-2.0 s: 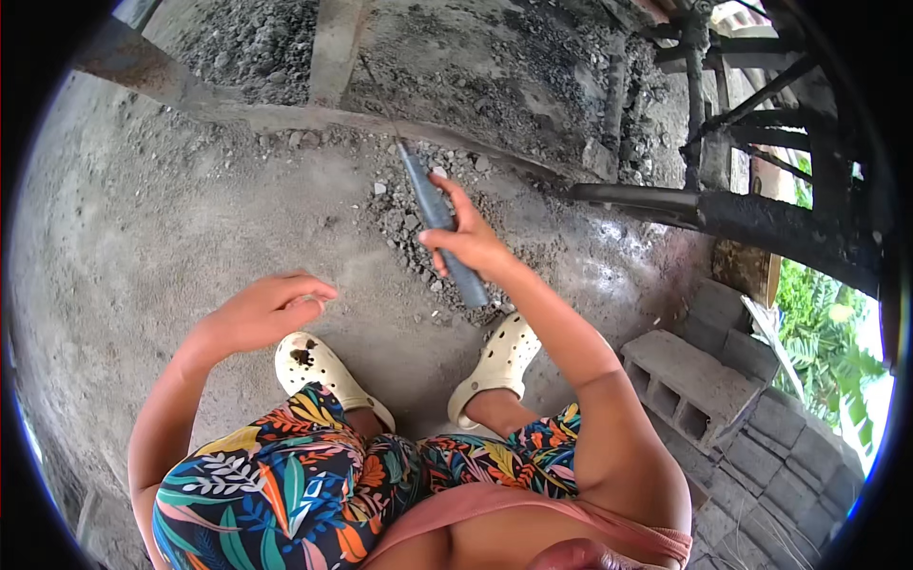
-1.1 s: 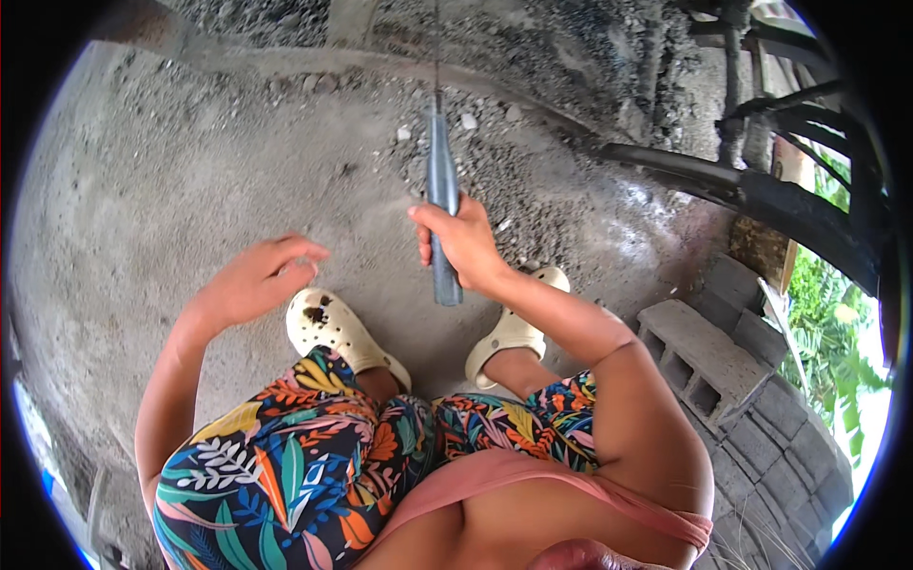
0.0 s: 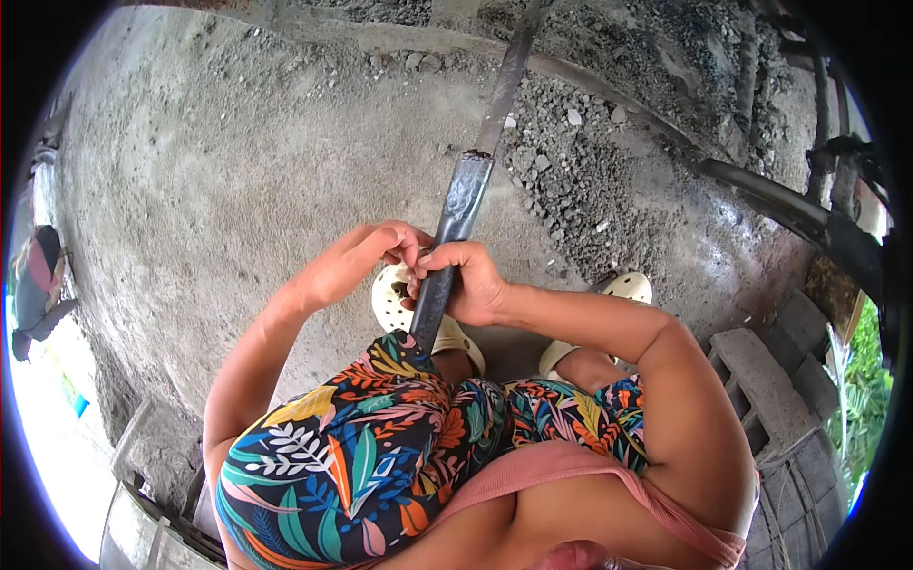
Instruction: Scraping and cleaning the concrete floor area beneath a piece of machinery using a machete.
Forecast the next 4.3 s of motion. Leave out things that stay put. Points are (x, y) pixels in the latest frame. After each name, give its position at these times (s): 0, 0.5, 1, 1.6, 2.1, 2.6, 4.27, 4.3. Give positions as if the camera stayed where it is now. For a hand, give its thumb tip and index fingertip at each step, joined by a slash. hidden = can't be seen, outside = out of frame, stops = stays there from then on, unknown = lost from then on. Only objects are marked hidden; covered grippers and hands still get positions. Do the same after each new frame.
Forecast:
machete with dark grey handle: (478, 157) (437, 148) (405, 150) (387, 213) (444, 127) (429, 187) (388, 179) (382, 167)
left hand: (400, 231)/(403, 268) (362, 214)/(406, 242) (342, 230)/(363, 258) (327, 326)/(333, 331) (308, 221)/(336, 272) (327, 273)/(342, 342) (306, 295)/(321, 344) (309, 290)/(327, 340)
right hand: (429, 258)/(424, 267) (395, 305)/(386, 266) (387, 180)/(383, 208) (350, 271)/(337, 285) (419, 133)/(395, 147) (404, 216)/(373, 216) (320, 278)/(340, 293) (319, 276)/(342, 290)

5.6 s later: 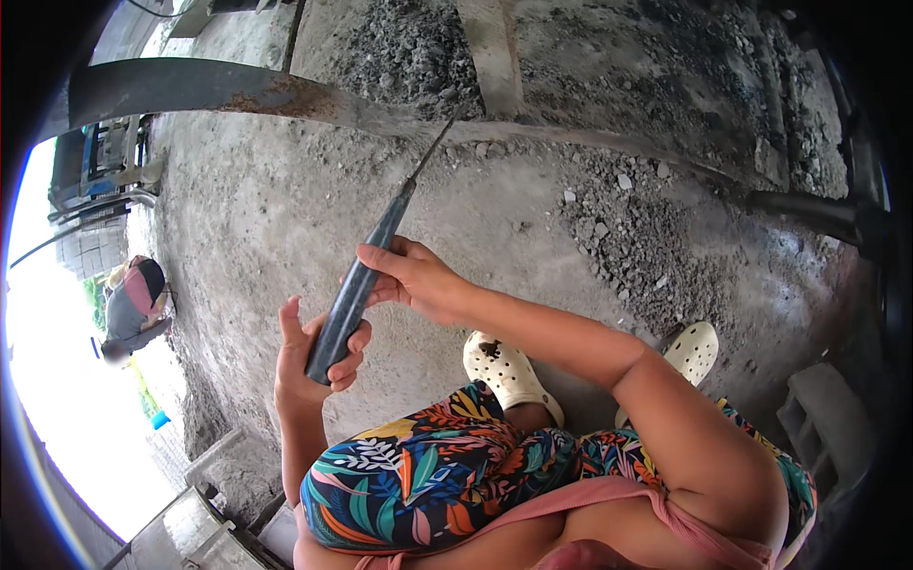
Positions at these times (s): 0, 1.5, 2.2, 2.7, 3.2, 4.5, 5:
machete with dark grey handle: (395, 214) (411, 132) (443, 74) (417, 54) (396, 125) (638, 274) (686, 280)
left hand: (283, 291)/(370, 302) (371, 204)/(424, 211) (357, 142)/(411, 141) (347, 138)/(406, 147) (376, 191)/(435, 201) (527, 389)/(539, 373) (451, 356)/(457, 344)
right hand: (362, 251)/(360, 262) (391, 152)/(403, 173) (429, 76)/(463, 65) (400, 77)/(430, 60) (383, 142)/(402, 108) (681, 334)/(701, 331) (711, 349)/(723, 352)

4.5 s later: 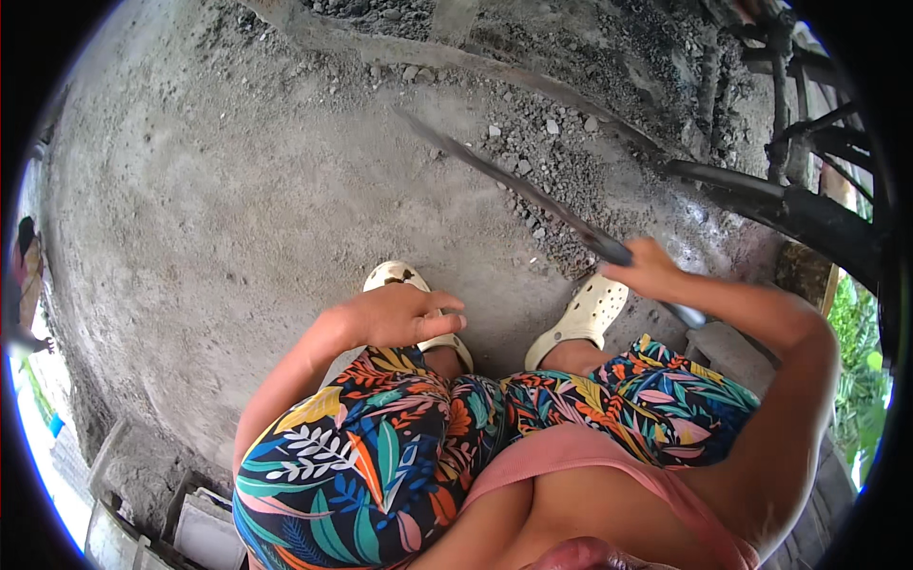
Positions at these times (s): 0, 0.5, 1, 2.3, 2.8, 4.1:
machete with dark grey handle: (559, 214) (604, 225) (628, 216) (591, 256) (636, 252) (650, 174)
left hand: (452, 323)/(457, 309) (364, 288)/(365, 278) (342, 313)/(327, 286) (352, 266)/(350, 262) (341, 283)/(340, 277) (355, 232)/(343, 231)
right hand: (604, 273)/(619, 273) (629, 290)/(639, 294) (650, 248)/(655, 246) (617, 277)/(621, 264) (638, 268)/(643, 262) (634, 247)/(634, 253)

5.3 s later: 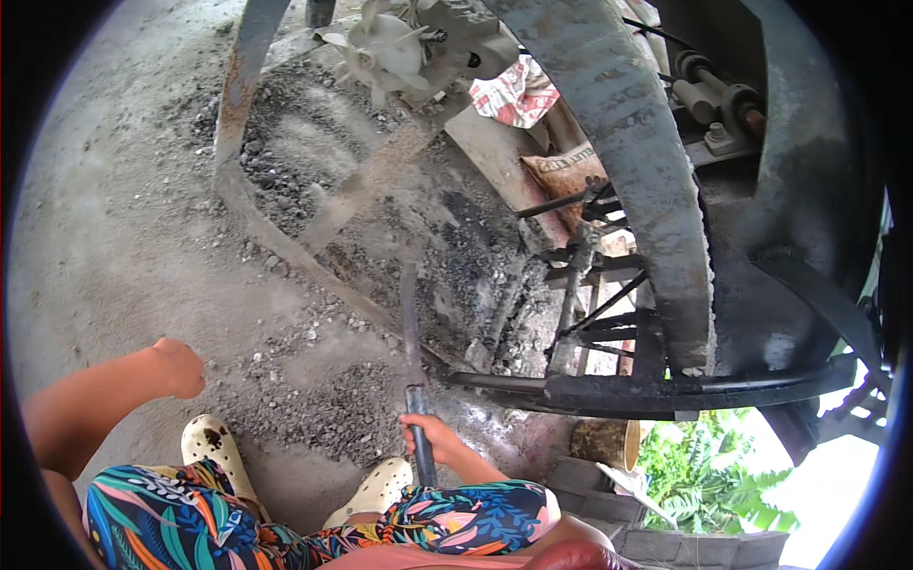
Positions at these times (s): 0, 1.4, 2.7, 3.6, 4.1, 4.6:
machete with dark grey handle: (414, 370) (399, 378) (409, 378) (401, 383) stops
left hand: (199, 385)/(183, 379) (187, 391)/(173, 384) (160, 386)/(161, 375) stops
right hand: (402, 416)/(406, 426) (385, 416)/(391, 428) (395, 419)/(396, 429) (388, 426)/(385, 426) (382, 426)/(379, 426) (377, 430)/(377, 426)

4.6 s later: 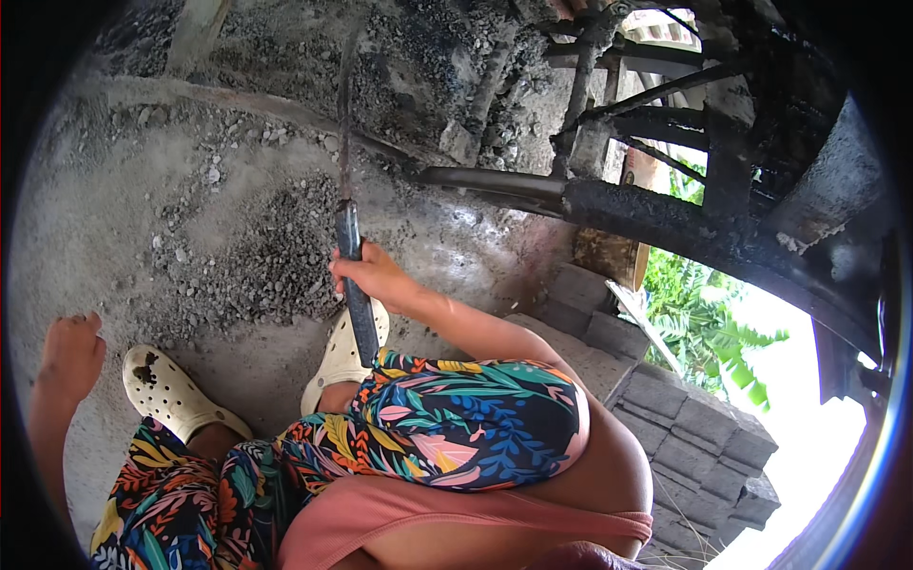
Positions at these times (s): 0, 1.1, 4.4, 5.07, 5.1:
machete with dark grey handle: (345, 194) (349, 192) (360, 189) (366, 204) (367, 203)
left hand: (88, 340)/(86, 328) (98, 338)/(94, 325) (46, 340)/(54, 351) (180, 329)/(180, 316) (178, 326)/(180, 312)
right hand: (332, 267)/(333, 261) (334, 261)/(336, 261) (367, 233)/(350, 249) (378, 251)/(370, 272) (374, 254)/(370, 272)

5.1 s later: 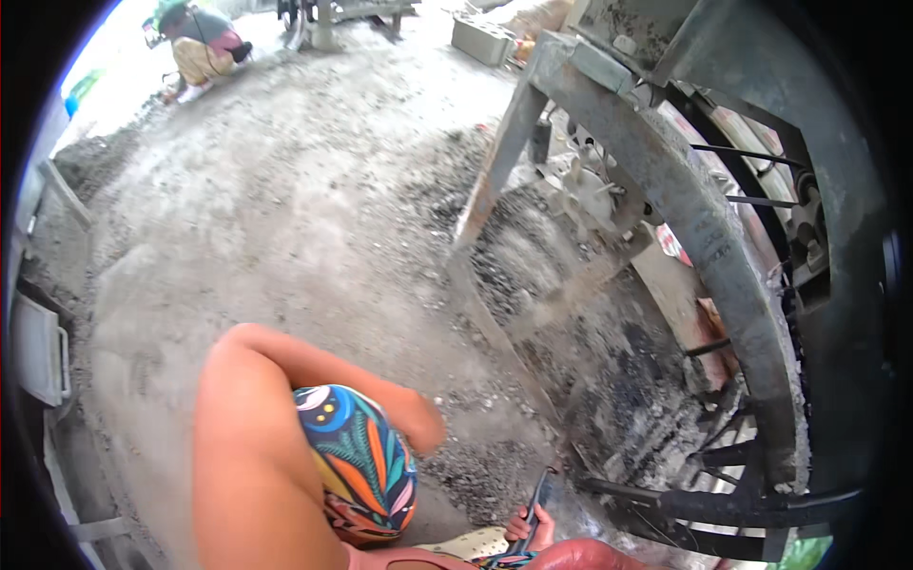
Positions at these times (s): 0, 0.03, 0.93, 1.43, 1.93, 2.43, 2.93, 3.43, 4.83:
machete with dark grey handle: (546, 475) (547, 475) (549, 454) (553, 449) (555, 452) (550, 446) (550, 446) (545, 447) outside
left hand: (410, 442)/(411, 437) (411, 439)/(414, 436) (403, 415)/(404, 402) (398, 418)/(398, 404) (400, 420)/(400, 408) (393, 406)/(400, 400) (393, 404)/(400, 398) (393, 407)/(397, 400) (449, 530)/(446, 518)
right hand: (534, 505)/(520, 513) (530, 505)/(520, 513) (515, 497)/(509, 502) (519, 487)/(512, 492) (523, 490)/(516, 495) (516, 486)/(514, 493) (514, 486)/(514, 493) (508, 488)/(508, 497) outside

